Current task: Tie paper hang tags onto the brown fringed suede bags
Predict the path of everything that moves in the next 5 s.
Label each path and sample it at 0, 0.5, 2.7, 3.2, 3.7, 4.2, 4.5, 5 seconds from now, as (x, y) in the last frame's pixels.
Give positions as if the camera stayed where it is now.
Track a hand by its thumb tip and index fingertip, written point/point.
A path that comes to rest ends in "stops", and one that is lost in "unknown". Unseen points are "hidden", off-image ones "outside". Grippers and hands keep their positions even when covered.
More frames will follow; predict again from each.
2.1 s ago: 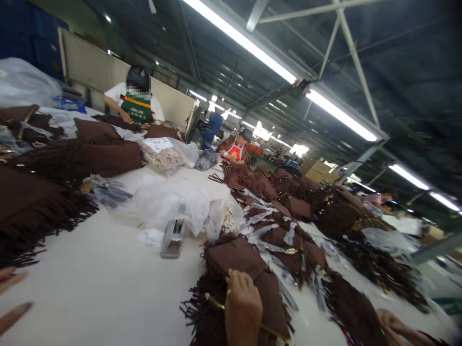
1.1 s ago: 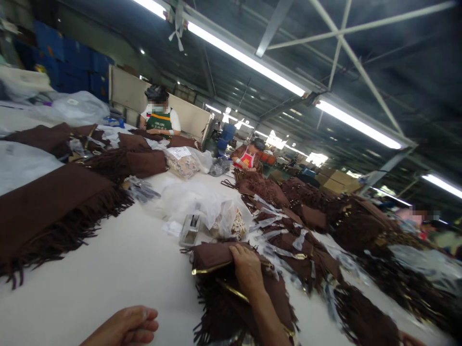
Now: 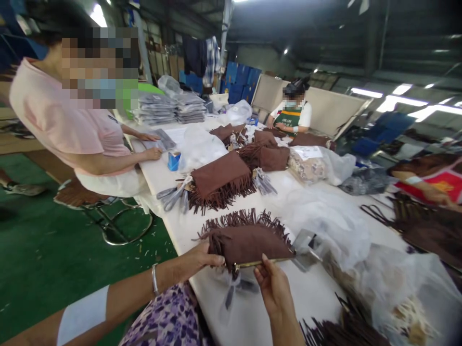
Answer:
brown fringed suede bag: (249, 245) (243, 240) (242, 223) stops
brown paper hang tag with string: hidden hidden outside (287, 302) (243, 285) (232, 297) (244, 314) (234, 303)
left hand: (226, 262)/(230, 258) (202, 245)/(205, 239) unknown
right hand: (263, 257)/(264, 257) (249, 251)/(253, 259) outside (293, 306)/(288, 311) (254, 287)/(248, 287) (270, 297)/(262, 294) (258, 296)/(252, 300) (243, 298)/(242, 289)

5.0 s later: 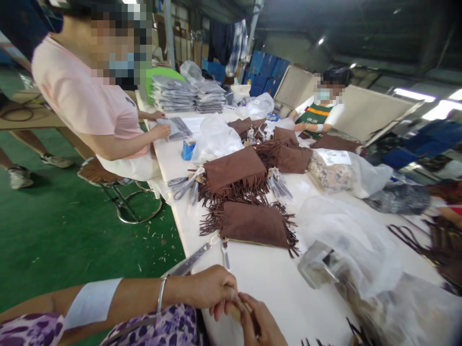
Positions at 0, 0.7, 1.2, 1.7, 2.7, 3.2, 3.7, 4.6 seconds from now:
brown paper hang tag with string: (235, 309) (220, 290) (220, 273) (219, 275) (215, 280) stops
left hand: (237, 300)/(231, 309) (216, 257)/(216, 263) (213, 241)/(216, 237) (209, 248)/(213, 251) stops
right hand: (246, 307)/(244, 296) (229, 268)/(226, 271) (224, 245)/(221, 248) (225, 246)/(223, 250) (220, 241)/(219, 242) (221, 243)/(219, 243) (219, 245)/(216, 243) (220, 240)/(219, 244)

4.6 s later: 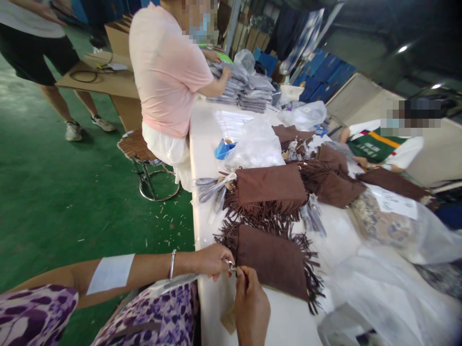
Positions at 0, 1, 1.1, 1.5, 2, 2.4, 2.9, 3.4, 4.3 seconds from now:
brown paper hang tag with string: (229, 321) (224, 324) (223, 324) (219, 310) (230, 315) (239, 319) (216, 297) (218, 285) (217, 280)
left hand: (230, 273)/(231, 275) (225, 281)/(221, 283) (226, 281)/(221, 283) (221, 289)/(221, 287) (222, 295)/(216, 296) (224, 275)/(219, 279) (216, 288)/(210, 293) (212, 293)/(209, 295) (208, 307)/(203, 312)
right hand: (243, 272)/(239, 273) (239, 282)/(235, 277) (236, 289)/(232, 284) (228, 298)/(225, 287) unknown

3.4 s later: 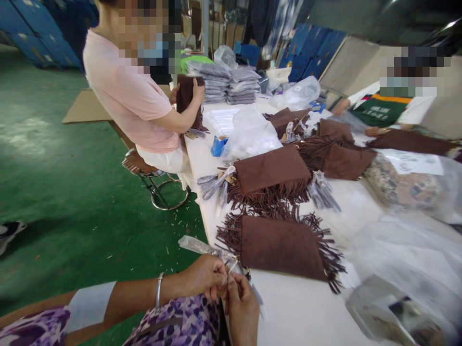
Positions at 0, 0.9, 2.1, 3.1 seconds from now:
left hand: (227, 281)/(225, 284) (224, 293)/(220, 299) (226, 278)/(220, 278) (226, 265)/(226, 267)
right hand: (233, 277)/(228, 279) (226, 278)/(222, 283) (229, 277)/(225, 290) (236, 289)/(233, 292)

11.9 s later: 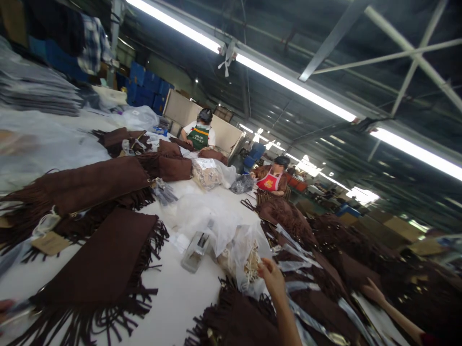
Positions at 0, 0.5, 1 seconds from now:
right hand: (266, 264)/(261, 262) (255, 267)/(255, 272) (250, 275)/(249, 273)

